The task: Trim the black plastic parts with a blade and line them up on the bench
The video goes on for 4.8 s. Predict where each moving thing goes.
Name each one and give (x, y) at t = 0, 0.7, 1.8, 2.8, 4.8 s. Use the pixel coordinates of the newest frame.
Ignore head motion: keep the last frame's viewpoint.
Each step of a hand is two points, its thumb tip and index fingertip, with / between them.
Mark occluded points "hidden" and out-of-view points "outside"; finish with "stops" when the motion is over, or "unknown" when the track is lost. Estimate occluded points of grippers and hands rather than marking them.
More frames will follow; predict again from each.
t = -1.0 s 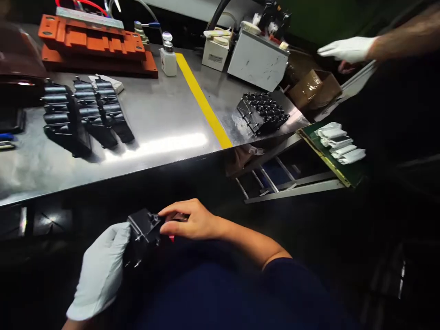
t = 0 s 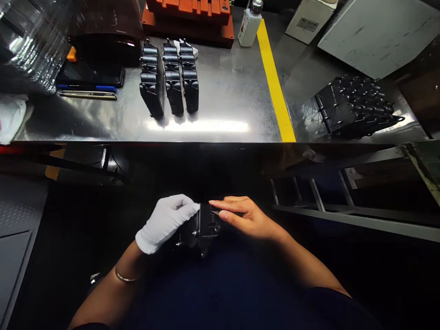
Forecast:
black plastic housing: (199, 227) (201, 229) (203, 225) (204, 225) (196, 213)
slim metal trimming knife: (220, 212) (222, 211) (223, 205) (223, 216) (237, 196)
left hand: (201, 204)/(193, 215) (202, 206)/(193, 216) (200, 203)/(193, 213) (201, 205)/(195, 213) (198, 186)/(198, 202)
right hand: (220, 214)/(206, 204) (219, 211)/(207, 206) (220, 208)/(218, 220) (221, 215)/(228, 228) (222, 194)/(219, 199)

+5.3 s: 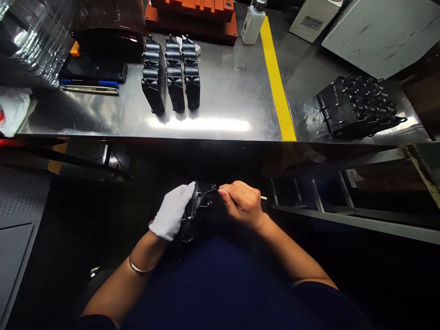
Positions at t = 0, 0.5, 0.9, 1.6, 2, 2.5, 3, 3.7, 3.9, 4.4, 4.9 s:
black plastic housing: (197, 209) (199, 210) (203, 203) (206, 202) (217, 142) (203, 69) stops
black plastic housing: (334, 110) (334, 110) (334, 110) (334, 110) (334, 110) (334, 110) (322, 110) (202, 169) stops
slim metal trimming knife: (236, 193) (222, 204) (225, 200) (241, 201) hidden hidden hidden (246, 144) (243, 141) (245, 136) (246, 149)
right hand: (222, 191)/(219, 194) (221, 202)/(218, 212) (222, 203)/(230, 216) (214, 225)/(235, 220) (221, 159)/(226, 141) (224, 71)/(229, 71) (327, 117)/(334, 117) (227, 134)/(227, 139) (220, 134)/(222, 139) (219, 129)/(222, 136) (222, 150)/(224, 155)

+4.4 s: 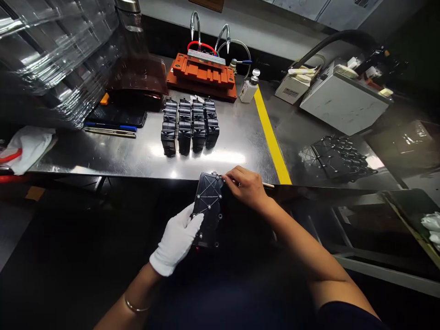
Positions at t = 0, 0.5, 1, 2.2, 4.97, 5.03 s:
black plastic housing: (208, 210) (208, 208) (207, 208) (208, 207) (174, 222) (177, 215)
slim metal trimming knife: (247, 182) (250, 196) (250, 195) (249, 200) (233, 236) (234, 235)
left hand: (205, 213)/(207, 202) (204, 213)/(206, 202) (203, 212)/(205, 201) (205, 212)/(206, 200) (181, 239)/(175, 237) (181, 233)/(178, 233)
right hand: (225, 174)/(226, 179) (228, 195)/(229, 199) (226, 194)/(228, 197) (229, 194)/(230, 199) (213, 239)/(212, 216) (210, 241)/(210, 217)

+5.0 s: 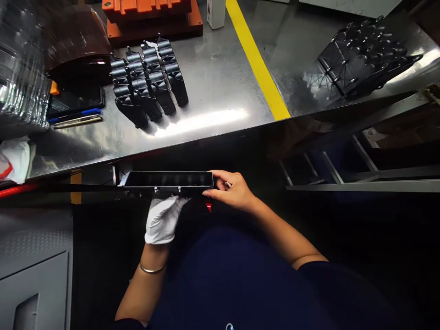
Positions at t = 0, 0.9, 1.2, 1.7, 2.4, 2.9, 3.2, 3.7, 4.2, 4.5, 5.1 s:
black plastic housing: (167, 182) (115, 211) (119, 194) (145, 191) (187, 197) (185, 220) (189, 234) (197, 215) (201, 209) (198, 191) (200, 198)
slim metal trimming knife: (227, 185) (207, 183) (209, 190) (215, 173) (219, 179) (238, 168) (239, 163) (234, 173) (229, 171) (240, 175) (245, 181)
left hand: (171, 195)/(170, 196) (165, 183)/(140, 174) (149, 186)/(130, 177) (162, 191)/(153, 176) (191, 196)/(189, 181) (186, 211)/(198, 203) (192, 224)/(207, 216) (200, 207)/(206, 196) (198, 200)/(202, 191) (203, 206)/(184, 185) (204, 213)/(189, 191)
right hand: (201, 195)/(200, 176) (203, 183)/(205, 189) (203, 190)/(202, 191) (208, 174)/(204, 176) (205, 179)/(203, 179) (222, 182)/(219, 181) (224, 187)/(220, 185) (215, 170)/(212, 175) (218, 173)/(216, 180) (212, 194)/(226, 185) (215, 209)/(236, 196)

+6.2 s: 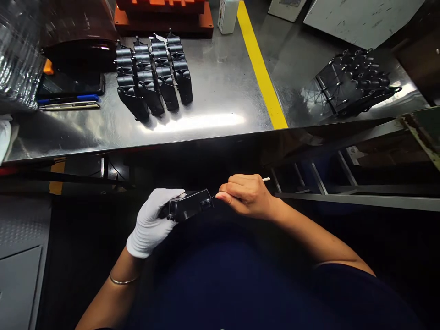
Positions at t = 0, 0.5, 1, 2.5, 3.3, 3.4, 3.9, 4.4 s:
black plastic housing: (188, 206) (193, 209) (192, 209) (195, 195) (182, 195) (182, 195) (183, 196) (185, 202)
slim metal trimming knife: (243, 187) (240, 192) (231, 190) (220, 188) (219, 186) (219, 186) (219, 189) (216, 194)
left hand: (182, 211)/(180, 195) (186, 216)/(191, 205) (189, 213)/(191, 198) (188, 193)/(179, 175) (181, 190)/(185, 181) (182, 190)/(187, 181) (181, 195)/(184, 185) (185, 207)/(187, 197)
right hand: (218, 194)/(225, 198) (220, 199)/(231, 205) (214, 237)/(222, 205) (207, 196)/(212, 195) (211, 184)/(202, 178) (210, 186)/(205, 183) (215, 188)/(216, 192) (214, 192)/(216, 202)

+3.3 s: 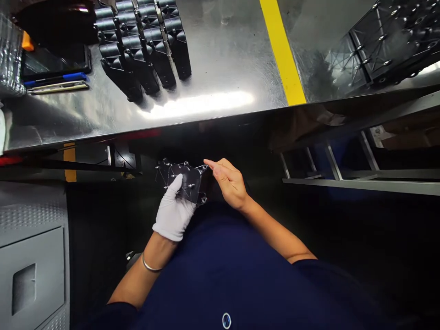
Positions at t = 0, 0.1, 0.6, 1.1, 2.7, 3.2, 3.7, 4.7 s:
slim metal trimming knife: (222, 173) (222, 172) (222, 175) (219, 181) (250, 167) (231, 172) (254, 155) (221, 183)
left hand: (182, 177)/(187, 167) (184, 177)/(188, 167) (182, 182)/(185, 172) (185, 195)/(188, 185) (186, 192)/(188, 194) (183, 179)/(180, 168) (185, 184)/(185, 171) (187, 191)/(188, 176)
right hand: (213, 170)/(203, 164) (212, 172)/(207, 169) (217, 175)/(219, 178) (216, 178)/(219, 189) (231, 186)/(229, 161) (213, 172)/(218, 180) (238, 151)/(242, 159) (205, 200)/(219, 190)

